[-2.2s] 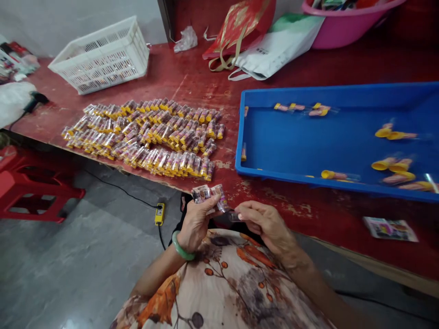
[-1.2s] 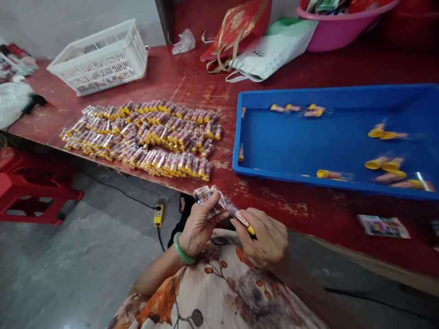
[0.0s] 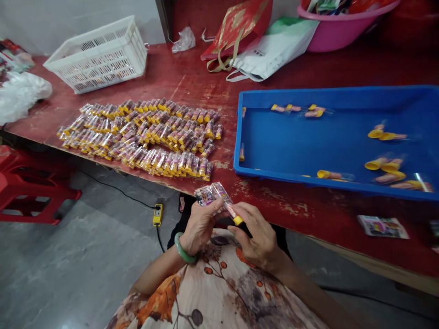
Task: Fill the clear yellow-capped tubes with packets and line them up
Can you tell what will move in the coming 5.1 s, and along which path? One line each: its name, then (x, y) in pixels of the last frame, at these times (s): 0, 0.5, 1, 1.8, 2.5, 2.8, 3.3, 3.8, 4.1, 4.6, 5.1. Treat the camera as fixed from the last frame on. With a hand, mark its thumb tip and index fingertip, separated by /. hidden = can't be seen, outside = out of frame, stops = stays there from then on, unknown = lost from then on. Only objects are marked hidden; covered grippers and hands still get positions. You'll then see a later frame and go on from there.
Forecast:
bunch of printed plastic packets: (208, 195) (214, 202) (216, 205) (212, 202) (186, 195) (189, 195) (215, 191) (245, 185) (259, 192) (242, 186) (240, 188)
clear yellow-capped tube: (230, 209) (233, 205) (235, 207) (229, 204) (207, 118) (202, 116) hidden hidden hidden hidden hidden
clear yellow-capped tube: (332, 175) (332, 175) (332, 175) (332, 175) (332, 175) (332, 175) (325, 158) (280, 213) (261, 222) (277, 218) (282, 215)
left hand: (223, 199)/(222, 196) (235, 213)/(233, 205) (237, 217)/(234, 209) (234, 213)/(232, 210) (190, 188)/(200, 191) (195, 191)/(202, 192) unknown
right hand: (235, 225)/(232, 210) (238, 215)/(245, 211) (243, 217)/(244, 214) (235, 216)/(239, 205) (202, 118)/(207, 118) (199, 116)/(205, 117) (321, 156)/(326, 154) (318, 191)/(300, 196) (273, 204)/(269, 207) (288, 201)/(282, 201) (295, 213)/(299, 208)

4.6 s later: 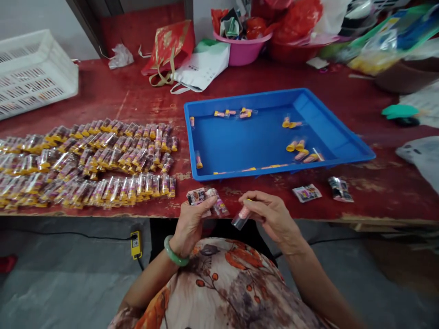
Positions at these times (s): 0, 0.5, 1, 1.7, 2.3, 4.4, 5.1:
bunch of printed plastic packets: (204, 198) (202, 201) (195, 201) (197, 207) (196, 206) (187, 202) (166, 207)
clear yellow-capped tube: (242, 216) (245, 212) (228, 214) (217, 207) (216, 203) hidden hidden
left hand: (217, 197)/(214, 193) (214, 195)/(212, 195) (208, 198)/(207, 196) (218, 210)/(213, 207) (217, 209)/(215, 206) (196, 196)/(201, 198) (172, 201)/(175, 194)
right hand: (243, 202)/(239, 201) (250, 212)/(252, 205) (229, 225)/(235, 217) (225, 218)/(227, 210) (223, 220)/(225, 207) unknown

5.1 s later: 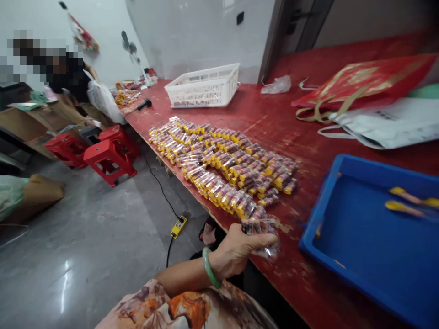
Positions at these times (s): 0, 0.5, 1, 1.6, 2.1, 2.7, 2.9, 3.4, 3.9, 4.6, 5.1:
bunch of printed plastic packets: (261, 234) (259, 233) (253, 232) (256, 234) (254, 236) (265, 251) (264, 250) (265, 252) (257, 247) (232, 225) (239, 226)
clear yellow-capped tube: hidden (290, 276) (310, 279) (295, 276) (278, 257) (290, 262) (288, 261) (290, 263) (277, 255) (276, 194) (268, 192)
clear yellow-capped tube: (405, 209) (405, 209) (405, 209) (405, 209) (405, 209) (405, 209) (405, 209) (405, 209) (405, 209) (405, 209) (358, 185)
left hand: (278, 239)/(274, 231) (281, 244)/(274, 242) (269, 231)/(262, 225) (277, 243)/(272, 236) (279, 256)/(272, 246) (302, 283)/(291, 269) (299, 282)/(289, 266) (296, 280)/(291, 269) (284, 272)/(282, 262) (246, 219)/(250, 230) (251, 225)/(253, 228)

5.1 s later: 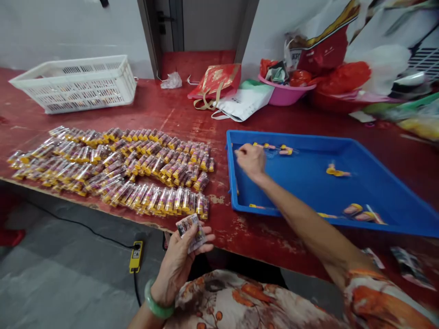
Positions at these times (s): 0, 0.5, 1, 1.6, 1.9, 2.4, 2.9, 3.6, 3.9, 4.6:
bunch of printed plastic packets: (191, 231) (207, 226) (215, 233) (216, 235) (213, 237) (215, 237) (224, 248) (215, 246) (207, 249) (175, 246)
clear yellow-capped tube: (242, 153) (270, 166) (245, 246) (254, 248) (248, 250) (232, 243) (236, 241) (228, 235) (225, 241) (193, 150)
left hand: (200, 224)/(203, 224) (219, 222)/(215, 219) (229, 229)/(225, 226) (226, 227)/(218, 222) (226, 230)/(222, 226) (236, 242)/(228, 232) (250, 257)/(240, 244) (239, 252)/(234, 238) (231, 262)/(228, 246) (175, 235)/(186, 237)
right hand: (235, 154)/(234, 154) (267, 167)/(264, 159) (234, 234)/(233, 238) (277, 254)/(274, 245) (264, 270)/(275, 259) (251, 262)/(250, 254) (259, 262)/(256, 261) (247, 259)/(242, 257) (223, 238)/(218, 221) (183, 144)/(189, 149)

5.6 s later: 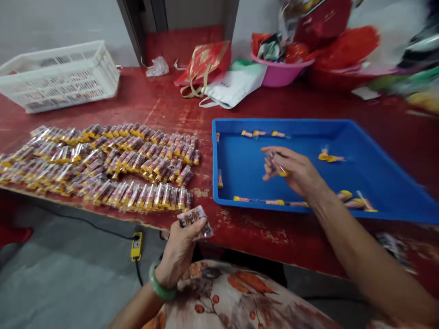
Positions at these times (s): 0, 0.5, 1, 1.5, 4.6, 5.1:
bunch of printed plastic packets: (195, 221) (207, 224) (195, 232) (195, 231) hidden hidden
clear yellow-capped tube: (277, 166) (235, 226) (218, 230) (230, 257) hidden hidden
left hand: (206, 219)/(204, 211) (220, 223)/(218, 219) (207, 228)/(204, 222) (203, 225)/(200, 220) unknown
right hand: (268, 157)/(259, 152) (221, 229)/(225, 218) (210, 237)/(215, 223) (230, 261)/(227, 256) unknown

